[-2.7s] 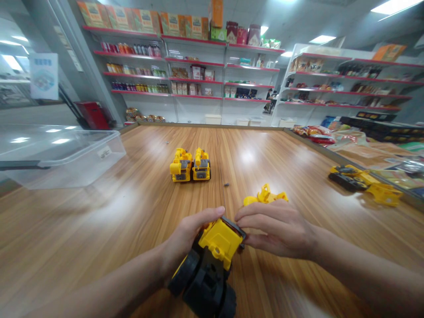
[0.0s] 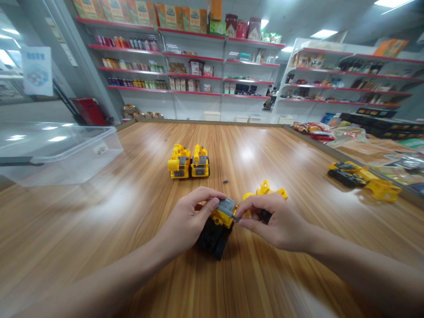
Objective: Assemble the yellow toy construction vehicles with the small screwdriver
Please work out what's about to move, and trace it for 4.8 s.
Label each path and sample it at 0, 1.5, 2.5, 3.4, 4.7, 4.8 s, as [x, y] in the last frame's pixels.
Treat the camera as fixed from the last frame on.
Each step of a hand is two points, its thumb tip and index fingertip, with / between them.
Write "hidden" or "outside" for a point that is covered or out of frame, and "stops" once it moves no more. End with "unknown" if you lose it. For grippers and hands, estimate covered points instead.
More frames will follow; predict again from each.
small black screwdriver: [263, 215] [265, 225] [252, 206] [250, 212] [253, 221] [253, 221]
small gray screw: [235, 218] [235, 231] hidden hidden [231, 219] [231, 219]
left hand: [221, 200]/[228, 200] [222, 204]/[222, 209] [228, 221]/[230, 225] [226, 216]/[227, 219] stops
right hand: [242, 222]/[238, 218] [242, 234]/[240, 233] [246, 199]/[241, 202] [236, 217]/[234, 213] [239, 223]/[240, 225] [239, 220]/[244, 231]

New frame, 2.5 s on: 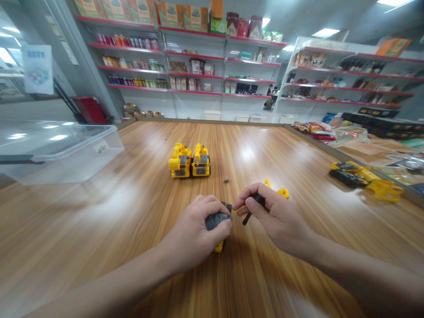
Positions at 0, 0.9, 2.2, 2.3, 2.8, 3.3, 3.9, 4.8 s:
toy truck with yellow cab and black chassis: [219, 224] [218, 221] [223, 229] [223, 229] [223, 230] [223, 230] [223, 229] [215, 212]
yellow mixer support frame: [277, 191] [277, 191] [277, 191] [277, 191] [277, 191] [277, 191] [277, 191] [256, 173]
small black screwdriver: [254, 206] [251, 212] [255, 221] [255, 221] [254, 224] [252, 224] [256, 235] [276, 181]
left hand: [229, 220]/[231, 224] [227, 215]/[228, 218] [228, 213]/[230, 220] [229, 213]/[231, 221] [229, 213]/[231, 221] [230, 213]/[231, 223] [227, 211]/[232, 222] [209, 192]/[212, 187]
right hand: [248, 199]/[243, 202] [237, 217]/[235, 213] [241, 222]/[241, 225] [241, 219]/[245, 231] [241, 227]/[239, 226] [236, 223]/[246, 241] [236, 220]/[237, 238] [269, 178]/[264, 172]

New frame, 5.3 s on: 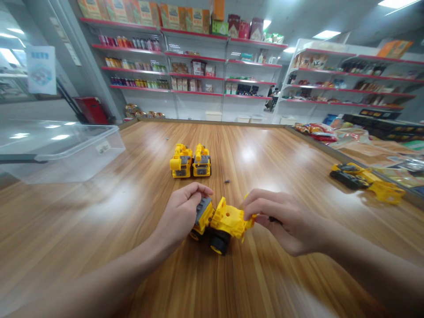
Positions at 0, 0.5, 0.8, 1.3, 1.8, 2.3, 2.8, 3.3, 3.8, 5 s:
toy truck with yellow cab and black chassis: [210, 226] [213, 228] [213, 228] [213, 228] [215, 222] [214, 215] [214, 213] [215, 212] [219, 219] [218, 213]
yellow mixer support frame: [231, 219] [230, 227] [230, 225] [229, 228] [231, 220] [231, 213] [233, 215] [230, 213] [234, 211] hidden
yellow mixer drum: [250, 198] [250, 198] [250, 198] [250, 198] [250, 198] [255, 197] [260, 195] [259, 187] [259, 187] hidden
small black screwdriver: [273, 219] hidden hidden hidden [271, 205] [265, 193] hidden hidden hidden hidden
small gray screw: [227, 181] [227, 181] [227, 181] [227, 181] [227, 181] [227, 181] [227, 181] hidden hidden [235, 206]
left hand: [206, 191]/[213, 194] [225, 210]/[223, 207] [225, 208]/[227, 211] [225, 208]/[230, 211] [221, 205]/[228, 207] [218, 208]/[223, 211] [215, 212]/[225, 214] [215, 207]/[221, 211] [217, 225]/[224, 218] [217, 194]/[228, 207]
right hand: [262, 221]/[247, 223] [258, 235]/[240, 238] [260, 233]/[235, 235] [260, 233]/[232, 238] [255, 204]/[239, 196] [253, 199]/[251, 191] [252, 196]/[252, 188] [237, 203]/[227, 180] [238, 201]/[233, 199] [240, 209]/[239, 209]

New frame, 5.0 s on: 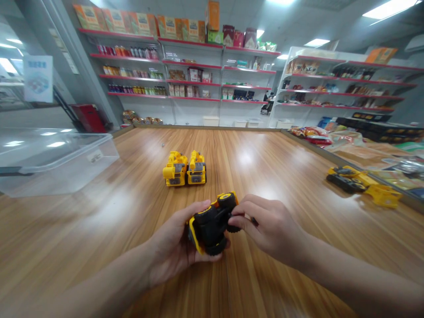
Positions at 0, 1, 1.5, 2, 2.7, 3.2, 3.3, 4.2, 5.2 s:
small black screwdriver: hidden hidden [257, 214] [255, 220] [255, 213] [256, 214] [254, 215] [248, 202] [249, 201]
small gray screw: [229, 217] [232, 215] [226, 207] hidden hidden hidden hidden hidden hidden
left hand: [211, 204]/[222, 217] [210, 203]/[224, 215] [205, 200]/[216, 206] [211, 203]/[222, 212] [210, 203]/[221, 211] [211, 203]/[224, 213] [211, 204]/[223, 212] [226, 222]/[214, 197] [217, 213]/[217, 199]
right hand: [235, 220]/[235, 220] [253, 212]/[249, 217] [246, 214]/[243, 213] [243, 216]/[236, 215] [243, 214]/[244, 210] [244, 214]/[245, 213] [244, 214]/[242, 214] [245, 199]/[240, 200] [243, 198]/[240, 198]

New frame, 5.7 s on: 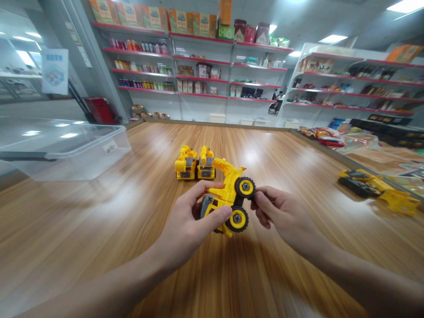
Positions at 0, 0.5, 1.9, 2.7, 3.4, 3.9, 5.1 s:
toy truck with yellow cab and black chassis: [227, 208] [225, 206] [220, 216] [221, 220] [221, 220] [219, 215] [234, 251]
yellow mixer support frame: [227, 178] [223, 177] [220, 191] [220, 194] [221, 195] [233, 202] [235, 206]
yellow mixer drum: hidden hidden hidden [271, 201] [271, 201] [269, 206] [249, 207]
small black screwdriver: [256, 198] [253, 195] [253, 207] [249, 213] [247, 213] [271, 183] [270, 212]
left hand: [233, 205]/[226, 189] [231, 204]/[221, 188] [239, 211]/[227, 194] [240, 224]/[232, 197] [237, 224]/[228, 199] [223, 216]/[226, 202] [247, 227]/[238, 228]
right hand: [255, 192]/[248, 200] [256, 191]/[246, 194] [249, 211]/[242, 210] [249, 211]/[252, 229] [247, 216]/[245, 226] [271, 188]/[270, 184] [249, 216]/[244, 196]

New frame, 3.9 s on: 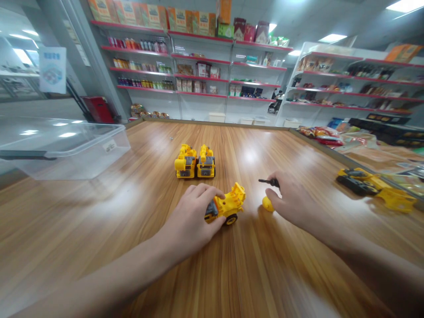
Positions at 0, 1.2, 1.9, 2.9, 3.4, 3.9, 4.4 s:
toy truck with yellow cab and black chassis: [219, 213] [233, 247] [236, 255] [238, 248] [235, 238] [235, 236] [232, 177]
yellow mixer support frame: [233, 200] [234, 204] [238, 224] [237, 219] [236, 210] [234, 207] [232, 165]
yellow mixer drum: [268, 204] [248, 204] [242, 213] [239, 208] [236, 201] [235, 199] [232, 161]
small black screwdriver: [270, 182] [269, 210] [264, 212] [262, 212] [271, 208] [264, 243] [247, 183]
left hand: [223, 214]/[226, 200] [246, 224]/[237, 225] [249, 234]/[234, 233] [245, 228]/[230, 223] [238, 219]/[230, 203] [230, 206]/[223, 202] [224, 207]/[220, 202]
right hand: [270, 186]/[269, 183] [248, 213]/[243, 194] [243, 217]/[235, 199] [246, 215]/[234, 196] [262, 207]/[249, 207] [247, 267]/[233, 226] [242, 183]/[237, 170]

